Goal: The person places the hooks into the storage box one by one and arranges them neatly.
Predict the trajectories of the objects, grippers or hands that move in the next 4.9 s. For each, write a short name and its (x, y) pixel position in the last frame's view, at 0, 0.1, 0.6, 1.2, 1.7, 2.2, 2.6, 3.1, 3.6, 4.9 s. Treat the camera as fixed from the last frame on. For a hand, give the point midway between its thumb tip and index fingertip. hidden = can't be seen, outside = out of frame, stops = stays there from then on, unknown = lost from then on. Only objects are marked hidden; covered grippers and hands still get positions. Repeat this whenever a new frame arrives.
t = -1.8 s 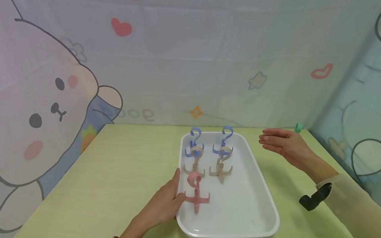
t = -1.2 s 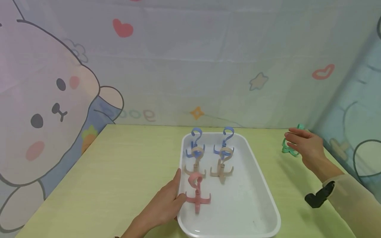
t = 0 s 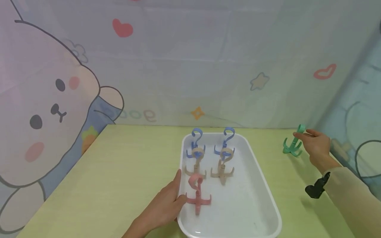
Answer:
green plastic hook: (295, 142) (294, 142) (294, 142) (293, 142) (293, 143) (292, 144) (292, 145) (291, 146) (289, 150) (274, 164)
right hand: (294, 130) (293, 130) (291, 130) (291, 129) (290, 130) (284, 131) (284, 130) (283, 130) (280, 132) (262, 140)

